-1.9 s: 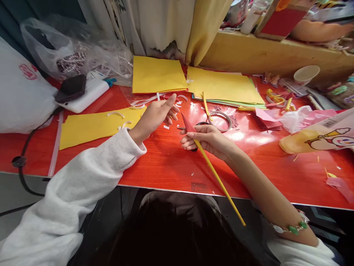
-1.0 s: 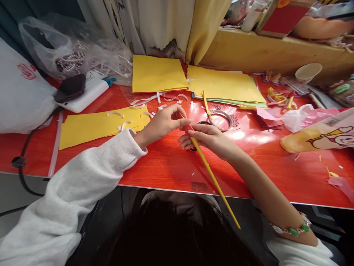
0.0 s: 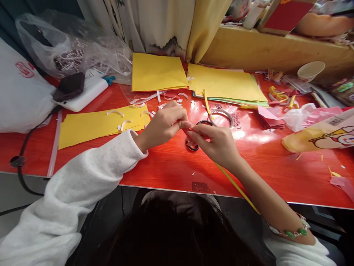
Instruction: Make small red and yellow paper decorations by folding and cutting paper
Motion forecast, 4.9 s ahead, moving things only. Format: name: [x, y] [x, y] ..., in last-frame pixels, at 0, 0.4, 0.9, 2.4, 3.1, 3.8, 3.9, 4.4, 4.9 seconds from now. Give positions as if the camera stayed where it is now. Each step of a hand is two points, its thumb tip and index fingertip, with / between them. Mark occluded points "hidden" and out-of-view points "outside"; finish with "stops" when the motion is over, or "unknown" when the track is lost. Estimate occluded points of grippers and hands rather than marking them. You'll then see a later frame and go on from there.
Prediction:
yellow paper stick with red tip: [220, 167] [217, 162] [216, 163] [215, 166] [221, 169] [220, 172] [215, 166] [216, 168] [212, 168]
left hand: [196, 121]/[185, 130] [191, 136]/[191, 127] [192, 128]/[182, 130] [194, 135]/[192, 126] [190, 131]/[188, 127] [191, 114]/[176, 127] [193, 115]/[176, 127] [194, 124]/[184, 129] [185, 108]/[185, 113]
right hand: [190, 133]/[188, 138] [195, 135]/[188, 132] [196, 137]/[191, 136] [188, 140]/[195, 143] [196, 136]/[197, 143] [192, 134]/[185, 141] [192, 128]/[183, 139] [189, 134]/[190, 147] [190, 130]/[187, 138]

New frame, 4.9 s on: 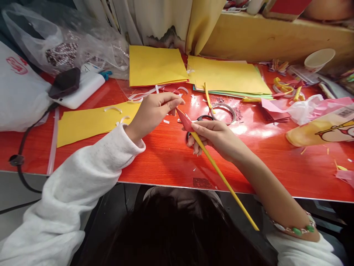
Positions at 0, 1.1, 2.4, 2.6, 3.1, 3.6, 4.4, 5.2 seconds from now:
yellow paper stick with red tip: [213, 164] [196, 135] [177, 109] [178, 106] [177, 96] [176, 79] [178, 91] [169, 88]
left hand: [184, 101]/[184, 107] [186, 103]/[179, 111] [187, 99]/[183, 112] [195, 112]/[190, 121] [195, 110]/[190, 121] [196, 114]/[190, 124] [197, 116]/[187, 126] [183, 96]/[180, 106]
right hand: [190, 124]/[187, 134] [186, 132]/[179, 138] [188, 129]/[181, 138] [187, 126]/[182, 135] [186, 134]/[182, 134] [182, 134]/[182, 137] [183, 131]/[185, 140] [180, 132]/[183, 143]

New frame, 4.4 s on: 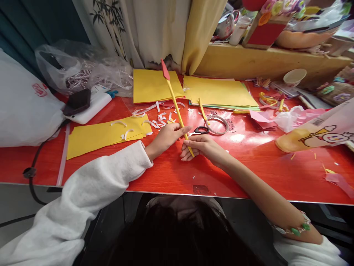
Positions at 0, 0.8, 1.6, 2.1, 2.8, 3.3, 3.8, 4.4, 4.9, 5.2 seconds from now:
yellow paper stick with red tip: [177, 108] [170, 106] [166, 106] [177, 109] [162, 60] [170, 57] [181, 68] [199, 88] [205, 108] [195, 110]
black-handled scissors: [194, 133] [194, 133] [194, 133] [194, 133] [189, 139] [193, 134] [206, 118] [203, 128] [214, 121] [208, 127]
left hand: [194, 128]/[186, 136] [181, 113]/[179, 120] [152, 88]/[154, 101] [157, 104]/[156, 103] [140, 98]/[140, 88] [152, 96]/[149, 97] [159, 95]/[164, 99] [167, 107]/[171, 112] [171, 121]/[173, 127] [170, 134]/[171, 136]
right hand: [182, 141]/[185, 149] [180, 142]/[182, 152] [195, 129]/[190, 135] [221, 114]/[217, 114] [195, 145]/[191, 138] [194, 142]/[194, 136] [199, 131]/[193, 114] [193, 135]/[191, 118] [203, 124]/[200, 122] [198, 132]/[202, 136]

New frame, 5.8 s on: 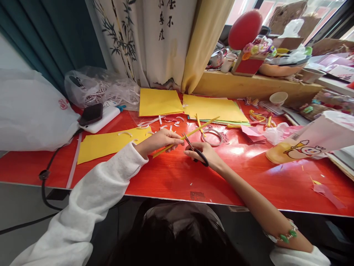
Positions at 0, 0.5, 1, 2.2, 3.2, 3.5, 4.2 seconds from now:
yellow paper stick with red tip: [180, 140] [183, 140] [183, 139] [181, 141] [167, 144] [166, 146] [179, 156]
black-handled scissors: [194, 150] [192, 150] [192, 150] [190, 149] [189, 146] [198, 138] [196, 152]
left hand: [184, 142]/[176, 149] [184, 144]/[178, 151] [185, 142]/[177, 149] [186, 143]/[185, 149] [186, 142]/[183, 148] [168, 117]/[172, 120] [183, 135]/[180, 139]
right hand: [185, 153]/[188, 155] [183, 155]/[189, 157] [183, 154]/[191, 157] [182, 154]/[185, 151] [181, 149]/[185, 153] [194, 145]/[197, 131] [178, 147]/[180, 155]

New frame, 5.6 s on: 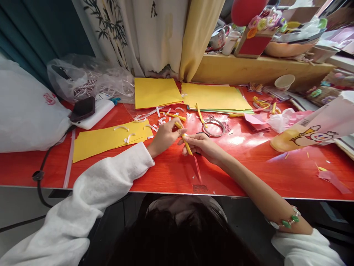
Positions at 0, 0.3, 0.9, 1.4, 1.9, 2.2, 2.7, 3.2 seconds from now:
yellow paper stick with red tip: [189, 150] [198, 119] [199, 127] [201, 124] [196, 124] [197, 123] [194, 125] [194, 126]
left hand: [187, 130]/[182, 132] [185, 125]/[181, 127] [192, 135]/[193, 133] [191, 130]/[187, 127] [186, 133]/[192, 129] [186, 132]/[189, 122] [187, 135]/[190, 131] [186, 134]/[189, 131]
right hand: [184, 136]/[182, 146] [190, 132]/[189, 128] [199, 125]/[197, 131] [197, 126]/[195, 129] [191, 130]/[190, 139] [192, 127]/[191, 135] [189, 131]/[190, 139] [188, 131]/[188, 137]

